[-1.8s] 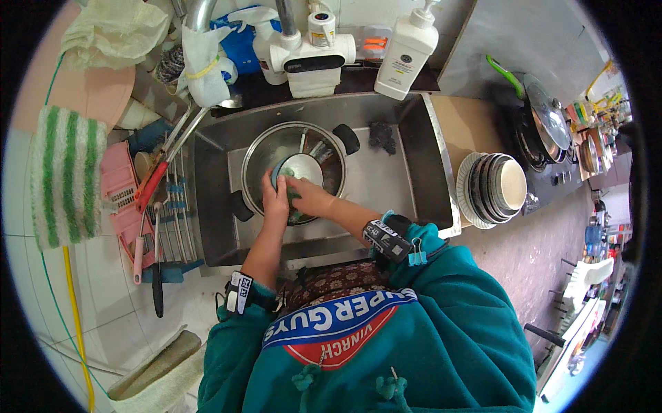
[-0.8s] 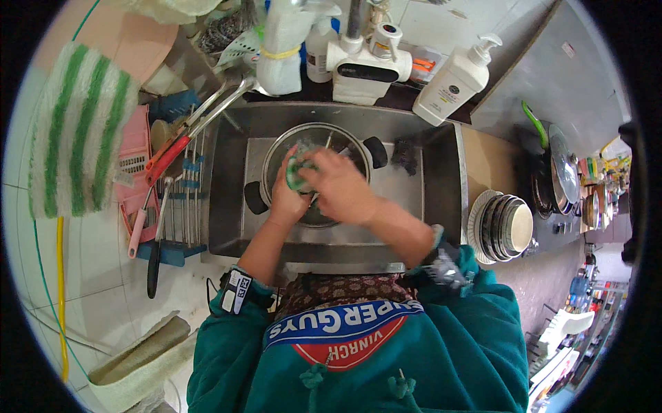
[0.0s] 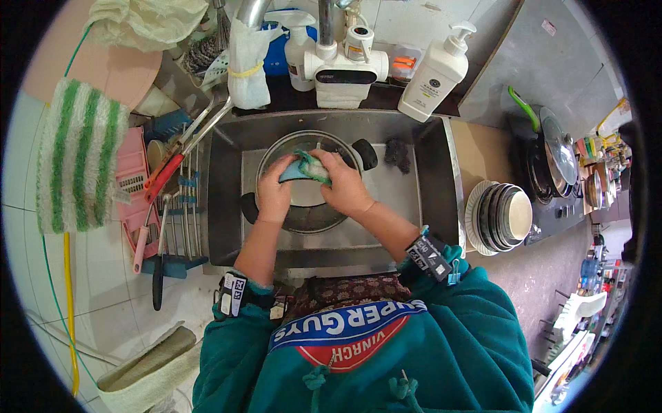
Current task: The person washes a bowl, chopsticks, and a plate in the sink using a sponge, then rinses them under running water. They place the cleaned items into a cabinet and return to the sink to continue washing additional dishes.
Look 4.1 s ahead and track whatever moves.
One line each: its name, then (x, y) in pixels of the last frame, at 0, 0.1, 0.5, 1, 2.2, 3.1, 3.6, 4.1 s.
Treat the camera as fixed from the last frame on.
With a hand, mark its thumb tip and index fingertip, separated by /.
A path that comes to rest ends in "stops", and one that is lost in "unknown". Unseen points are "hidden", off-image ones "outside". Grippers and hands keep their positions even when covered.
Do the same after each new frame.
blue bowl with white inside: (302, 182) (297, 178) (270, 180) (289, 159) (291, 166) (268, 179) (345, 176) (522, 210)
green and white sponge cloth: (314, 168) (319, 164) (306, 172) (288, 182) (327, 162) (308, 206) (321, 200) (321, 200)
left hand: (286, 177)/(290, 158) (282, 172)/(283, 156) (256, 185)/(260, 181) (291, 182)/(300, 174) (300, 177)/(300, 170) (282, 193)/(286, 191) (321, 198)/(324, 197) (301, 198)/(300, 211)
right hand: (327, 186)/(317, 152) (317, 184)/(321, 154) (326, 212)/(321, 199) (298, 204)/(283, 185) (314, 183)/(331, 145) (309, 202)/(308, 186) (389, 189)/(389, 151) (533, 220)/(533, 217)

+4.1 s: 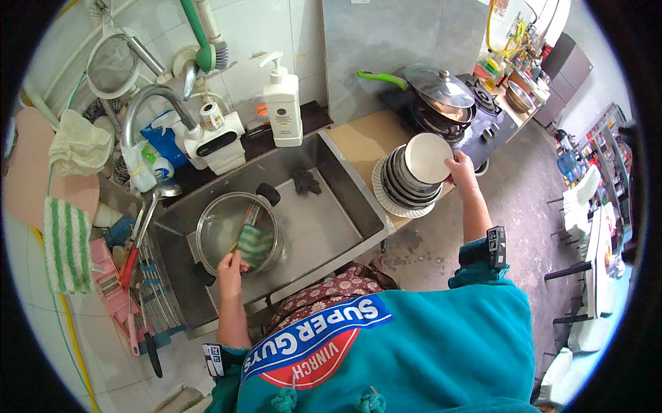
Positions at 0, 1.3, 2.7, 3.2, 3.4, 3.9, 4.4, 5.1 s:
green and white sponge cloth: (254, 245) (254, 245) (239, 219) (245, 223) (238, 225) (220, 231) hidden hidden
bundle of chopsticks: (248, 221) (248, 221) (248, 228) (234, 244) (226, 254) (226, 249) (204, 256) (240, 245)
white pump soap bottle: (283, 108) (313, 82) stops
left hand: (236, 251)/(241, 262) (232, 282)/(238, 284) (252, 259)/(247, 250) (249, 258)/(249, 256) (242, 273)/(240, 272) (236, 276)/(230, 265) (214, 292)/(209, 288) (231, 242)/(250, 240)
right hand: (447, 161)/(448, 158) (323, 77)/(325, 53) (251, 213)/(246, 208) (234, 248)/(229, 242) (241, 225)/(238, 218) (242, 258)/(224, 251) (256, 245)/(246, 227) (267, 246)/(254, 230)

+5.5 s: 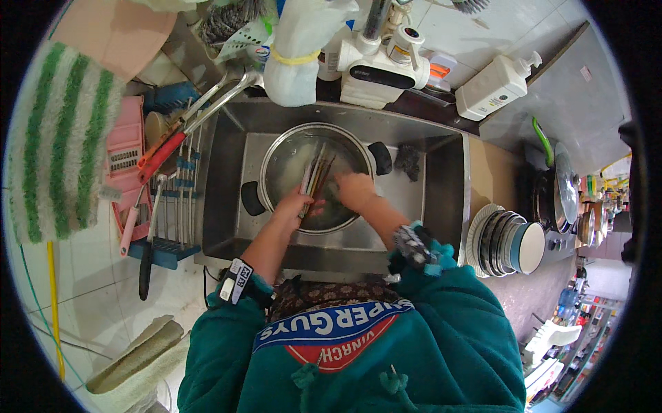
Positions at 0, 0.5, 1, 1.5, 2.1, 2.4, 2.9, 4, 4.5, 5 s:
green and white sponge cloth: hidden (323, 164) (331, 178) (316, 172) (319, 168) (330, 160) (318, 174) (313, 180) (314, 176) (322, 165)
bundle of chopsticks: (313, 182) (318, 198) (309, 190) (308, 198) (310, 191) (315, 190) (312, 193) (309, 198) (308, 194) (319, 196)
left hand: (312, 194)/(314, 184) (315, 183)/(323, 185) (297, 182)/(309, 187) (298, 182)/(313, 187) (297, 182)/(309, 183) (316, 189)/(321, 188) (306, 185)/(313, 186) (292, 181)/(312, 180) (299, 183)/(314, 181) (327, 195)/(326, 187)
right hand: (340, 193)/(340, 182) (322, 181)/(317, 172) (311, 202)/(307, 190) (311, 204)/(307, 185) (319, 193)/(314, 180) (322, 165)/(323, 163) (324, 187)/(319, 173) (310, 206)/(307, 185) (319, 204)/(316, 185) (324, 177)/(323, 170)

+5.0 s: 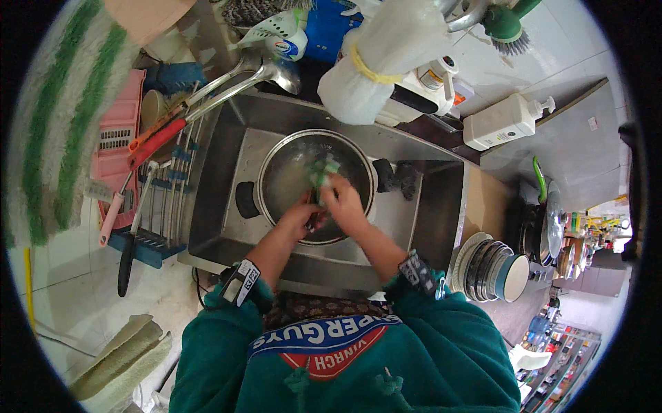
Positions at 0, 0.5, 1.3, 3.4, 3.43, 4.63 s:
green and white sponge cloth: (323, 173) (315, 184) (302, 200) (321, 183) (323, 182) hidden
bundle of chopsticks: (313, 204) (300, 197) (293, 216) (289, 215) (288, 214) (281, 203)
left hand: (322, 204)/(322, 195) (293, 233)/(293, 219) (270, 234)/(274, 223) (253, 243)/(252, 234) (251, 245)/(251, 236) (276, 252)/(275, 228)
right hand: (323, 186)/(322, 179) (328, 165)/(332, 163) (316, 202)/(307, 194) (323, 195)/(317, 182) (325, 191)/(320, 175) (315, 190)/(317, 170)

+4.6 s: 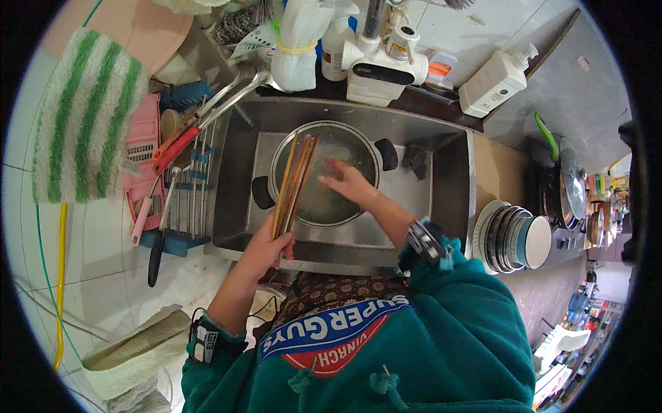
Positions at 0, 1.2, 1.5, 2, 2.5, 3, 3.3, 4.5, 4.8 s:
green and white sponge cloth: hidden hidden hidden hidden hidden (323, 189) (316, 136) (321, 167) (317, 170)
bundle of chopsticks: (292, 191) (312, 172) (313, 170) (314, 168) (315, 166) (342, 151) (327, 171) (347, 183) (358, 183)
left hand: (291, 236)/(289, 215) (301, 137)/(316, 137) (308, 146)/(317, 144) (302, 149)/(316, 147) (309, 157)/(313, 163) (322, 183)/(322, 177) (322, 145)/(310, 124) (315, 130)/(321, 134) (298, 139)/(311, 140)
right hand: (325, 178)/(325, 159) (312, 163)/(310, 156) (319, 145)/(314, 138) (304, 159)/(305, 141) (318, 189)/(323, 178) (336, 174)/(342, 169) (321, 182)/(327, 174) (361, 201)/(367, 192) (358, 203)/(367, 200)

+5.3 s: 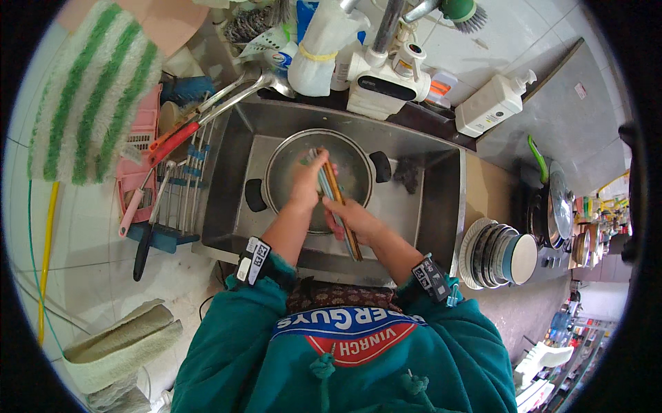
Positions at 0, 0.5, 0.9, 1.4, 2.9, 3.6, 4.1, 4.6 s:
green and white sponge cloth: (310, 163) (327, 208) (327, 208) (327, 208) (323, 179) (319, 179) (317, 179) (322, 183)
bundle of chopsticks: (338, 204) (354, 195) (361, 193) (364, 186) (362, 196) (334, 190) (350, 190) (354, 186)
white plastic spoon: hidden hidden hidden (332, 170) (338, 197) (315, 184) (329, 174) (332, 169)
left hand: (322, 152)/(320, 152) (322, 180)/(315, 170) (332, 204)/(331, 197) (336, 177)/(341, 178) (321, 183)/(324, 166) (319, 167)/(321, 162) (316, 159)/(324, 158) (328, 164)/(329, 157)
right hand: (328, 202)/(329, 216) (346, 204)/(350, 197) (356, 205)/(359, 200) (352, 202)/(356, 195) (351, 220)/(350, 206) (337, 219)/(343, 201) (336, 218)/(342, 196) (342, 203)/(348, 194)

